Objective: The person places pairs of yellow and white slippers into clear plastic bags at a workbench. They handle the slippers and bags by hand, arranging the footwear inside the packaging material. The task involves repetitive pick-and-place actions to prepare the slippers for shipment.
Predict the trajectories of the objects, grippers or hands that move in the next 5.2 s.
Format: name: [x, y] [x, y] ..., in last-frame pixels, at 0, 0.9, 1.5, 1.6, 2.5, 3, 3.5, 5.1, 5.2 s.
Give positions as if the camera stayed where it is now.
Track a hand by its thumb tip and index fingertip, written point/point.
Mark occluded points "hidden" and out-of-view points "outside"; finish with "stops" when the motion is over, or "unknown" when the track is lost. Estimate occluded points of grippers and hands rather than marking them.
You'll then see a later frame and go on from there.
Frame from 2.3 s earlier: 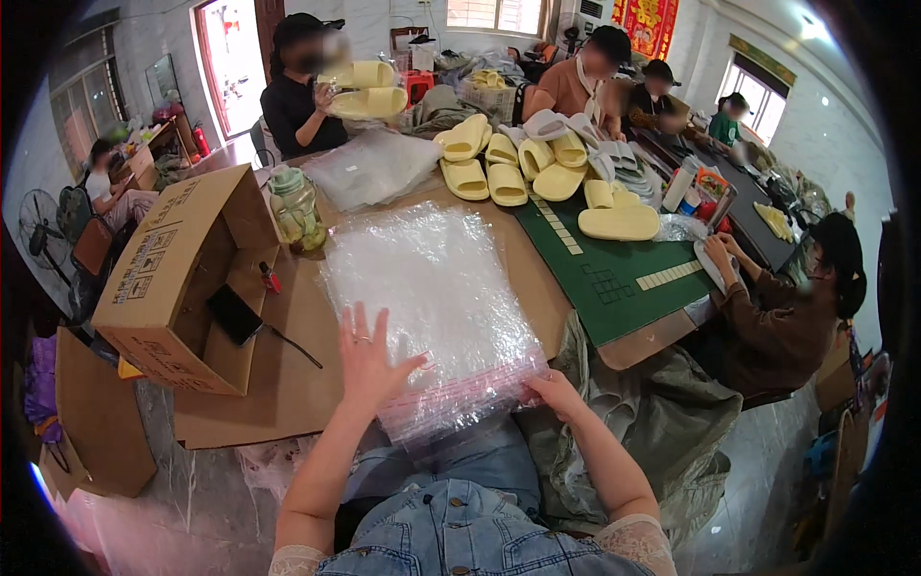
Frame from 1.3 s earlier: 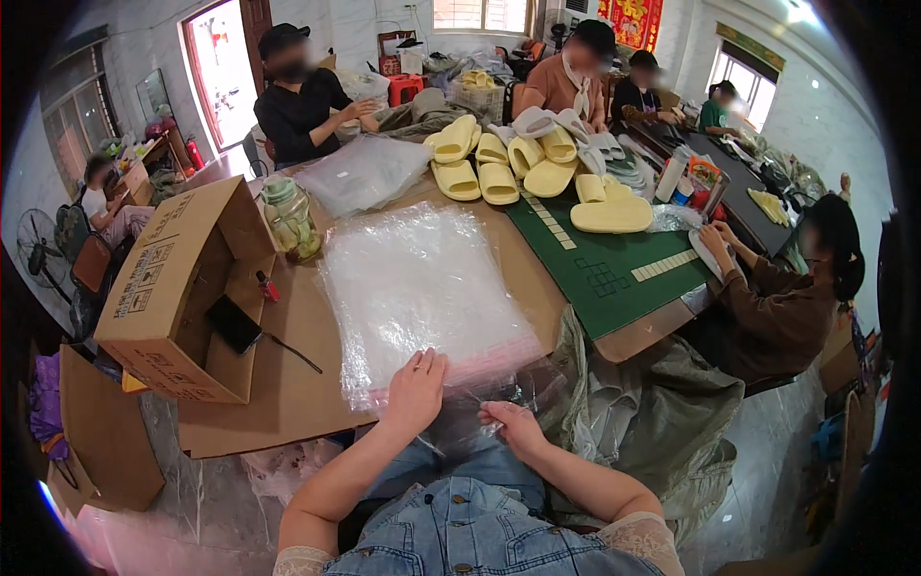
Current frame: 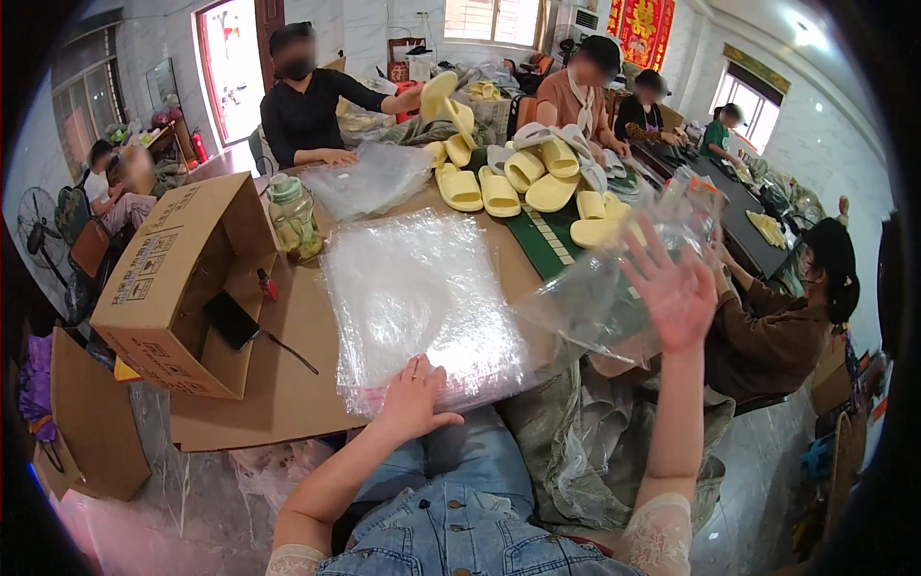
pair of yellow slippers: [567, 196] [567, 196] [567, 196] [567, 196] [567, 196] [556, 205] [552, 269] [468, 297] [463, 299]
clear plastic bag: [622, 281] [421, 279] [424, 316] stops
left hand: [457, 406]/[440, 367] [375, 271]/[348, 238] [365, 305]/[342, 260] [364, 304]/[342, 259] [395, 348]/[391, 324] [396, 345]/[392, 321] [397, 335]/[392, 312] stops
right hand: [695, 255]/[689, 256] [466, 343]/[456, 347] [460, 370]/[455, 362] [459, 353]/[457, 336] [556, 212]/[575, 222] [544, 249]/[542, 257] [583, 285]/[589, 298] [510, 312]/[526, 299] [499, 324]/[507, 309]

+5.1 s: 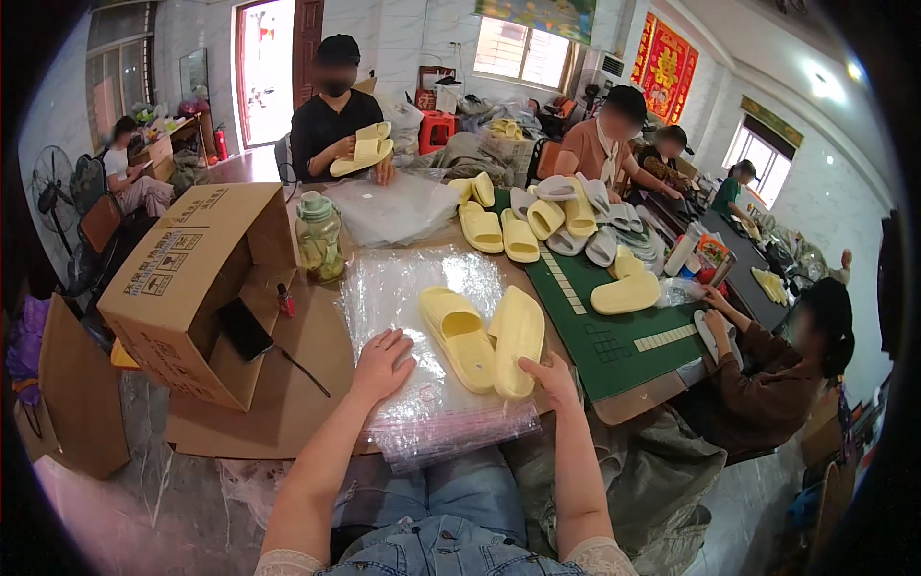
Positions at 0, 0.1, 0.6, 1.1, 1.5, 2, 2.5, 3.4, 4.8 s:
pair of yellow slippers: [486, 340] [482, 342] [474, 333] [421, 344] [419, 347] [490, 375] [564, 425] [501, 447] [454, 355]
left hand: [411, 362]/[409, 342] [411, 363]/[408, 343] [407, 361]/[405, 342] [416, 365]/[407, 337] [416, 362]/[406, 334] [409, 361]/[408, 342] [420, 408]/[422, 369] [450, 408]/[461, 389] [410, 362]/[401, 332]
right hand: [521, 357]/[536, 345] [510, 368]/[517, 353] [515, 336]/[527, 311] [418, 370]/[424, 345] [411, 336]/[433, 328] [490, 357]/[502, 366] [568, 415]/[567, 408] [493, 444]/[502, 443] [448, 349]/[471, 353]

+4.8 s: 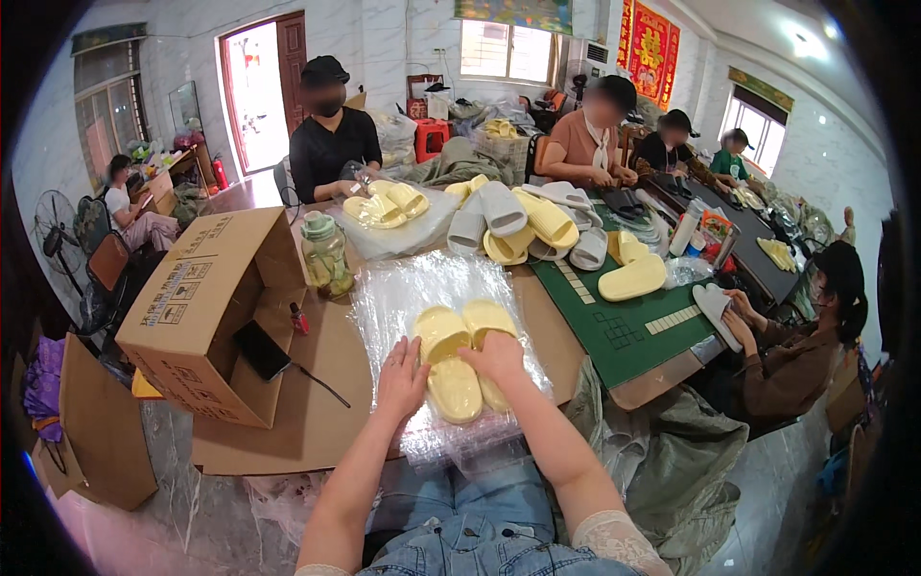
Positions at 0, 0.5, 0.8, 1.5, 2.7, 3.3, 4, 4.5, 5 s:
pair of yellow slippers: [466, 354] [479, 390] [575, 389] [622, 468] [638, 461] stops
pair of white slippers: [717, 314] [717, 314] [717, 314] [717, 314] [660, 320] [597, 350] [580, 355] [594, 380] [601, 381]
clear plastic bag: [453, 356] [481, 397] [587, 401] [620, 472] [638, 461] stops
left hand: [427, 366]/[416, 338] [420, 360]/[405, 336] [419, 361]/[408, 341] [416, 365]/[408, 350] [417, 369]/[410, 354] [420, 370]/[412, 353] [423, 368]/[415, 352] [427, 371]/[420, 356] [445, 410]/[447, 388]
right hand: [462, 350]/[486, 352] [487, 390]/[502, 393] [604, 397]/[605, 396] [622, 481]/[617, 483] [636, 343]/[654, 326] [545, 368]/[560, 362] [579, 348]/[592, 343] [598, 374]/[608, 378] [597, 377]/[606, 382]

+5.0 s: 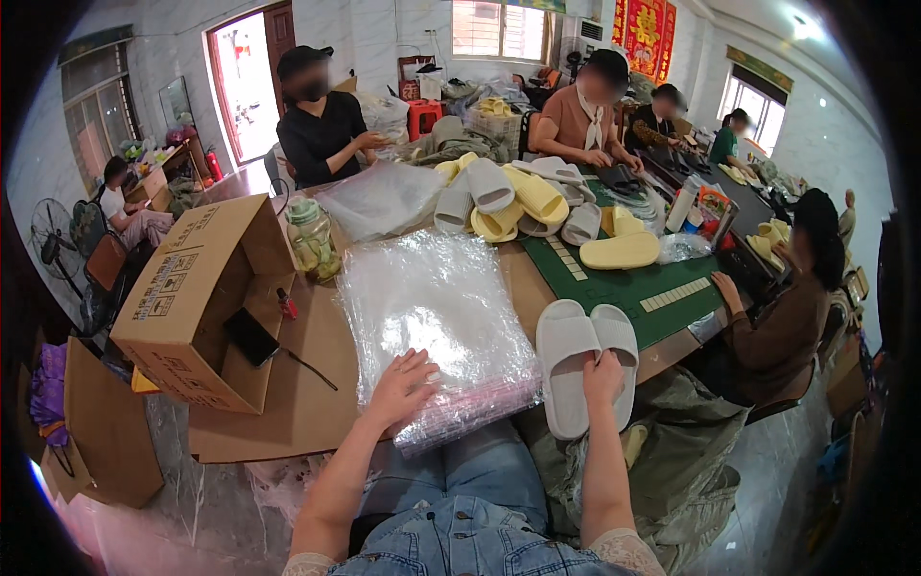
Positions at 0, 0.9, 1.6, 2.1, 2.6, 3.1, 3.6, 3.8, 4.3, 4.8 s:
pair of white slippers: [586, 361] [556, 391] [514, 416] [502, 432] [478, 394] [452, 332] stops
left hand: [433, 391]/[436, 368] [448, 417]/[448, 379] [429, 368]/[438, 363] [447, 373]/[454, 359] [473, 396]/[483, 376] [471, 435]/[484, 408] [427, 348]/[417, 313] [417, 347]/[405, 316] stops
right hand: [591, 357]/[600, 362] [575, 395]/[574, 381] [544, 426]/[538, 405] [506, 436]/[514, 427] [484, 395]/[493, 393] [448, 320]/[460, 324] [446, 359]/[461, 332] stops

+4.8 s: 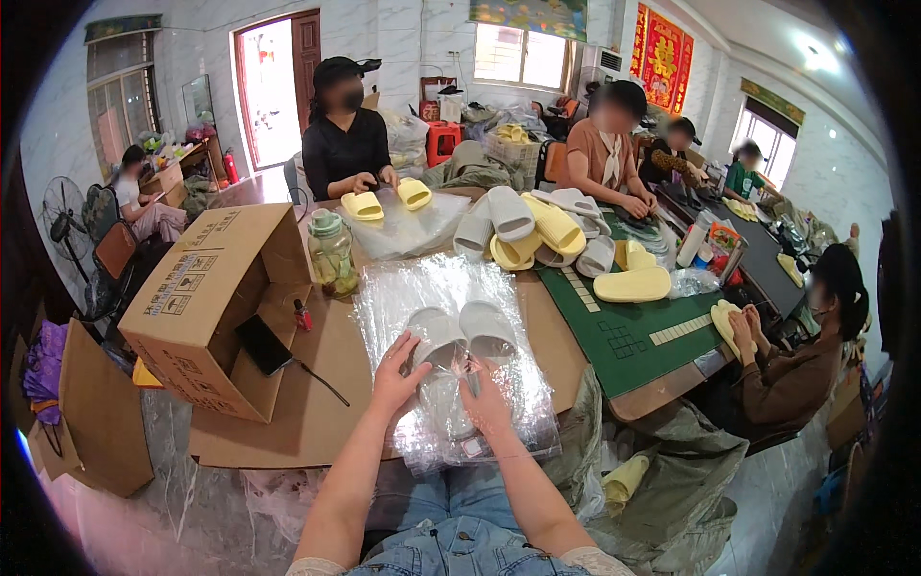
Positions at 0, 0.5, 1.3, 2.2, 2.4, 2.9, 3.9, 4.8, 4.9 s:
pair of white slippers: [463, 363] [463, 364] hidden [463, 364] [464, 365] [468, 369] [541, 446] [647, 445] [647, 445]
clear plastic bag: [458, 366] [458, 367] hidden [459, 365] [458, 366] [461, 370] [540, 450] [645, 447] [645, 447]

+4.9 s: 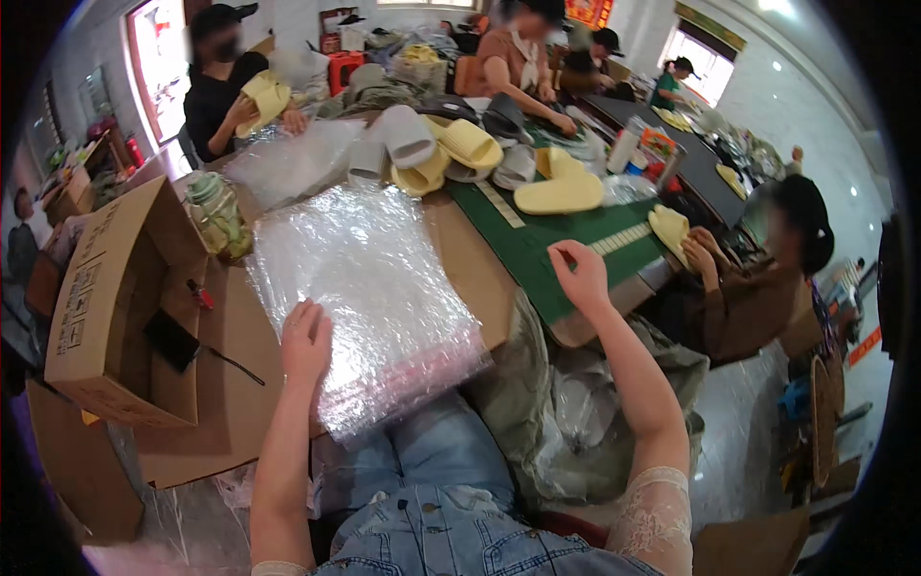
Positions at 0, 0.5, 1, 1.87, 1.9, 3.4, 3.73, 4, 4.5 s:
pair of yellow slippers: [456, 150] [442, 145] [466, 179] [498, 268] [497, 269] [517, 293] [521, 316] [519, 315] [529, 303]
left hand: [323, 323]/[317, 311] [333, 336]/[322, 321] [336, 334]/[324, 318] [331, 328]/[322, 311] [330, 328]/[322, 312] [373, 363]/[370, 337] [391, 377]/[386, 344] [377, 359]/[379, 342] [356, 333]/[363, 327]
right hand: [552, 253]/[553, 250] [450, 150]/[445, 133] [477, 213]/[469, 198] [515, 252]/[514, 235] [511, 255]/[510, 239] [518, 282]/[531, 287] [523, 307]/[537, 311] [519, 308]/[534, 311] [536, 311]/[540, 303]

